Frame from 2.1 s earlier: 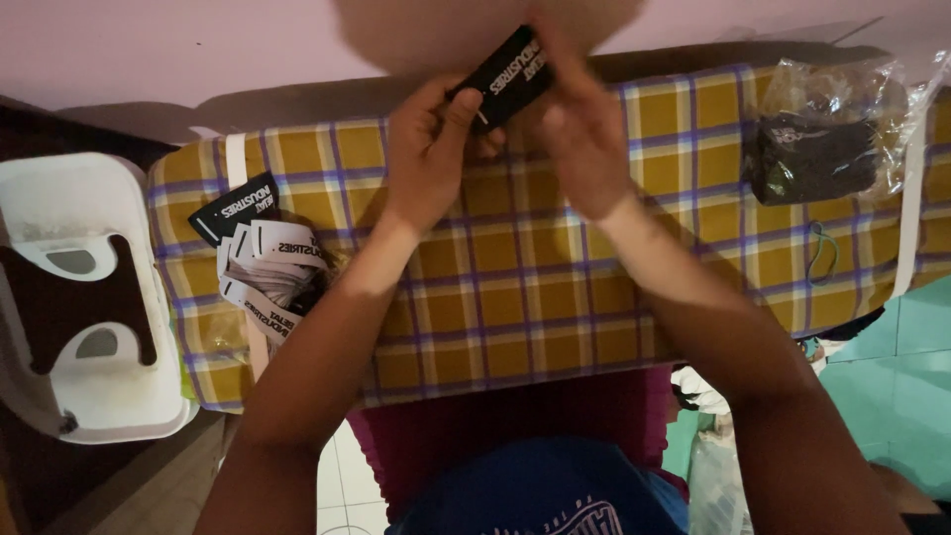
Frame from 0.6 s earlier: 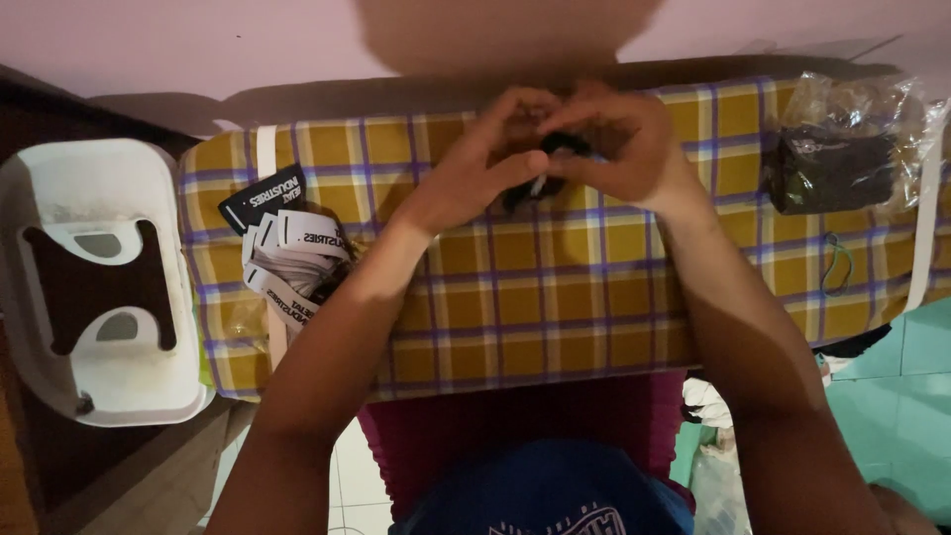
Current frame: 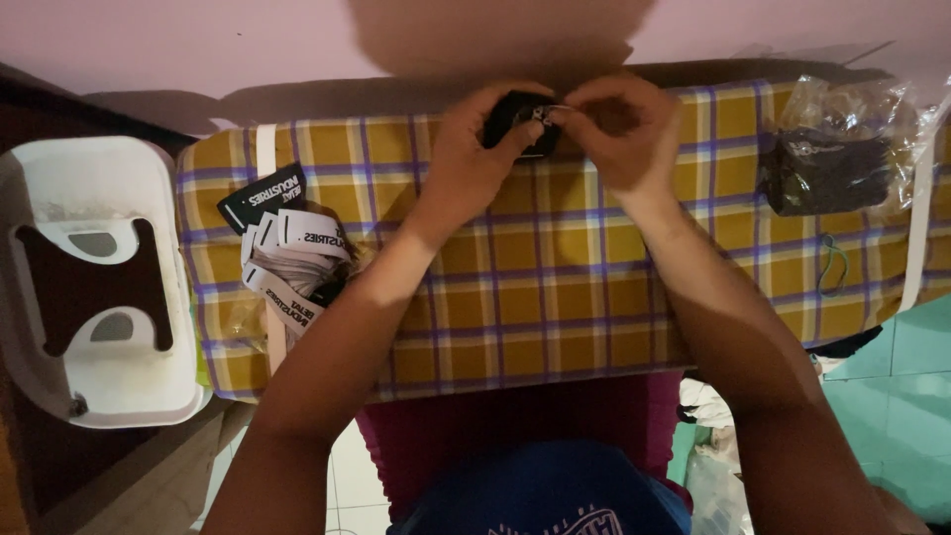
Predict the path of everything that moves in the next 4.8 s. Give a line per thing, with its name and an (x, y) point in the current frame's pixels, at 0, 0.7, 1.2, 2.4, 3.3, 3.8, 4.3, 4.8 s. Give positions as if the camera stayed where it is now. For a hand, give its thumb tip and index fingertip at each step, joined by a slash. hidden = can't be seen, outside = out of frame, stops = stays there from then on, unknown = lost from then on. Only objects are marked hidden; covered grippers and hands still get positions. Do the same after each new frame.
stack of black printed labels: (520, 123) (479, 97) (502, 110) (494, 104) (483, 106) (504, 111) stops
left hand: (540, 125)/(549, 96) (487, 79)/(498, 63) (534, 116)/(529, 92) (509, 95)/(512, 74) (470, 78)/(505, 66) (534, 118)/(533, 94) (489, 82)/(518, 74) (525, 107)/(526, 87)
right hand: (554, 108)/(565, 105) (558, 142)/(555, 132) (546, 130)/(555, 82) (555, 123)/(562, 106) (558, 144)/(554, 137) (542, 132)/(546, 119) (579, 134)/(576, 129) (543, 130)/(561, 103)

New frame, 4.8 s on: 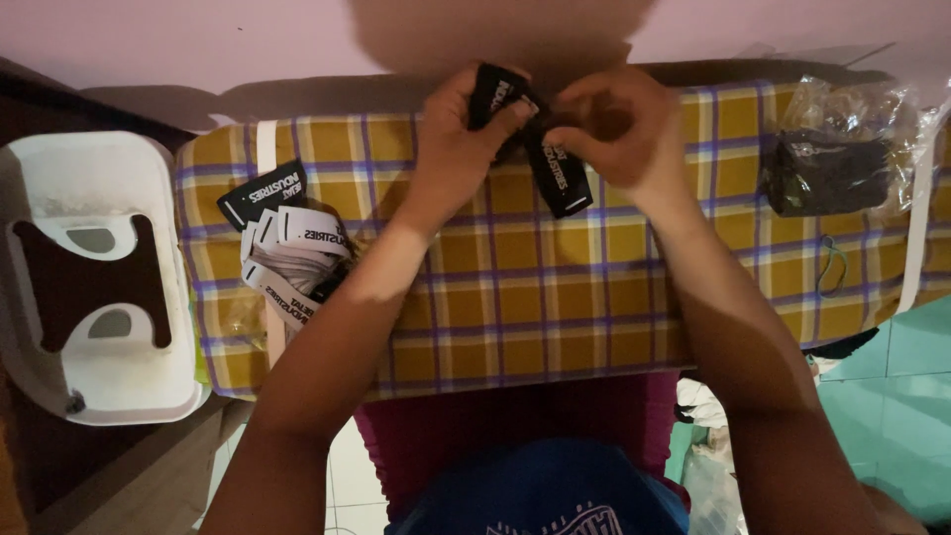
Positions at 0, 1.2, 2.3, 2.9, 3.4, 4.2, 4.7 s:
left hand: (527, 106)/(529, 86) (506, 91)/(510, 78) (519, 98)/(521, 80) (491, 84)/(513, 76) (502, 87)/(517, 80) (490, 83)/(510, 74) (510, 90)/(517, 85)
right hand: (544, 130)/(563, 102) (560, 117)/(570, 105) (554, 124)/(566, 105) (607, 109)/(608, 98) (556, 136)/(563, 124) (598, 111)/(613, 109) (547, 140)/(578, 114)

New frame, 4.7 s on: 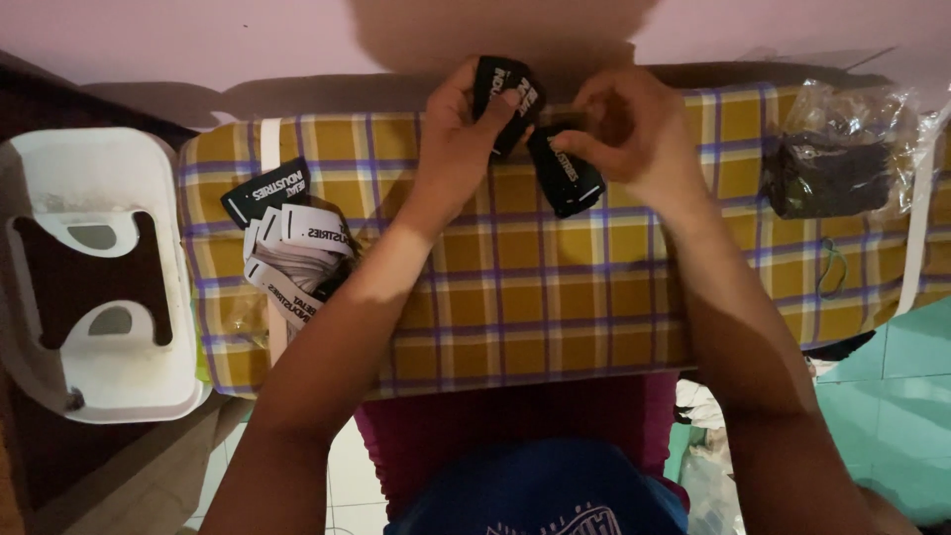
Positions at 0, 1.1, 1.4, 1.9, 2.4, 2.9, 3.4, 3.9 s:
stack of black printed labels: (505, 103) (500, 99) (513, 102) (493, 98) (501, 93) (515, 101) (543, 131) (566, 136)
small pile of black printed labels: (566, 172) (566, 172) (566, 172) (566, 172) (567, 182) (670, 160) (686, 161) (702, 162)
left hand: (514, 91)/(521, 85) (512, 89)/(514, 78) (539, 113)/(526, 102) (501, 87)/(513, 84) (498, 78)/(503, 74) (519, 93)/(525, 94) (553, 128)/(539, 80) (540, 128)/(541, 79)
right hand: (550, 141)/(582, 115) (553, 135)/(576, 124) (549, 128)/(564, 112) (581, 137)/(569, 145) (542, 165)/(543, 139) (658, 140)/(651, 122) (564, 164)/(583, 74) (577, 124)/(583, 94)

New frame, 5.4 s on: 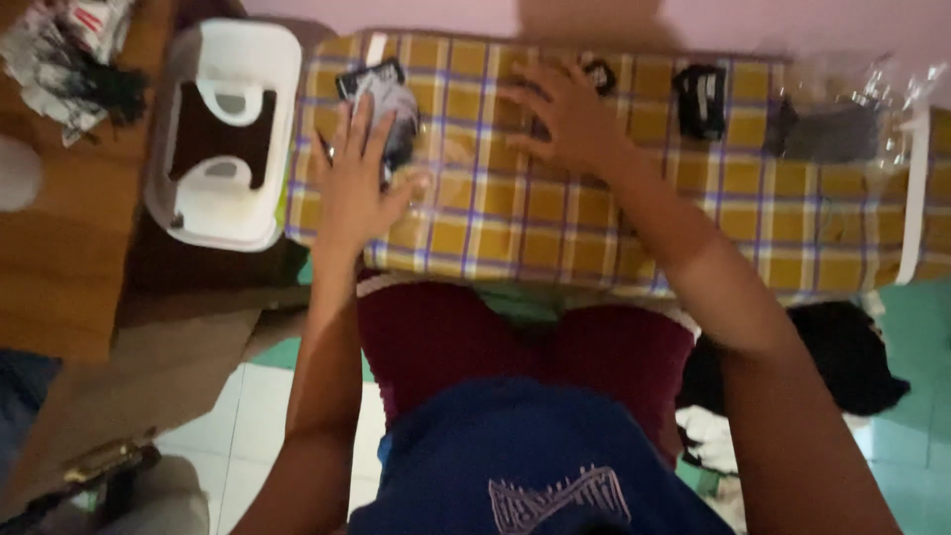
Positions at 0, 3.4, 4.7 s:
right hand: (507, 140)/(501, 92) (517, 127)/(509, 94) (529, 121)/(519, 92)

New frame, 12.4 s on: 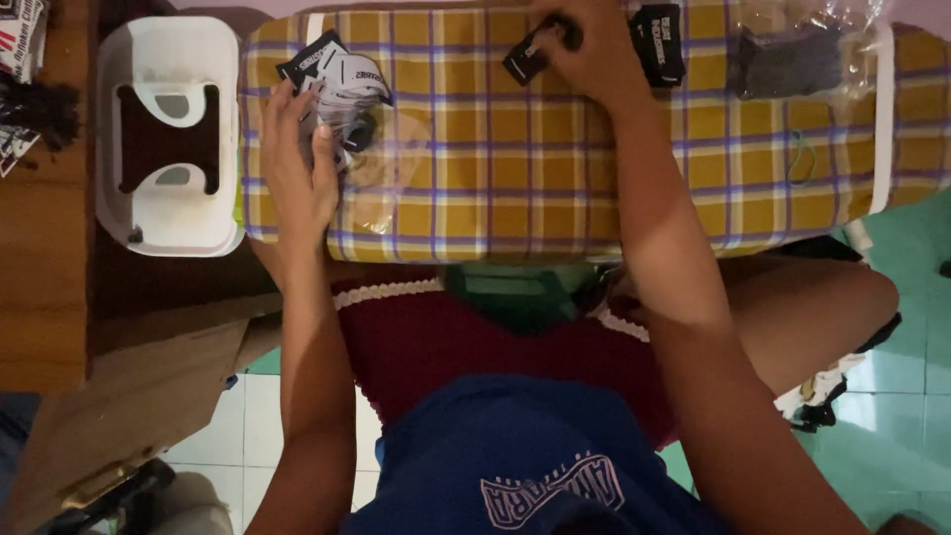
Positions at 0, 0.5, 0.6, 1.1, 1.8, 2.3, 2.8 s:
stack of black printed labels: hidden (542, 43) (541, 34) (542, 26) (546, 22) (548, 19) outside
loose black printed labels: (358, 134) (358, 134) (358, 134) (358, 134) (362, 121) outside outside
left hand: (319, 127)/(314, 91) (318, 126)/(314, 101) (307, 118)/(309, 100) (358, 77)/(360, 28) (391, 60)/(400, 47) outside outside

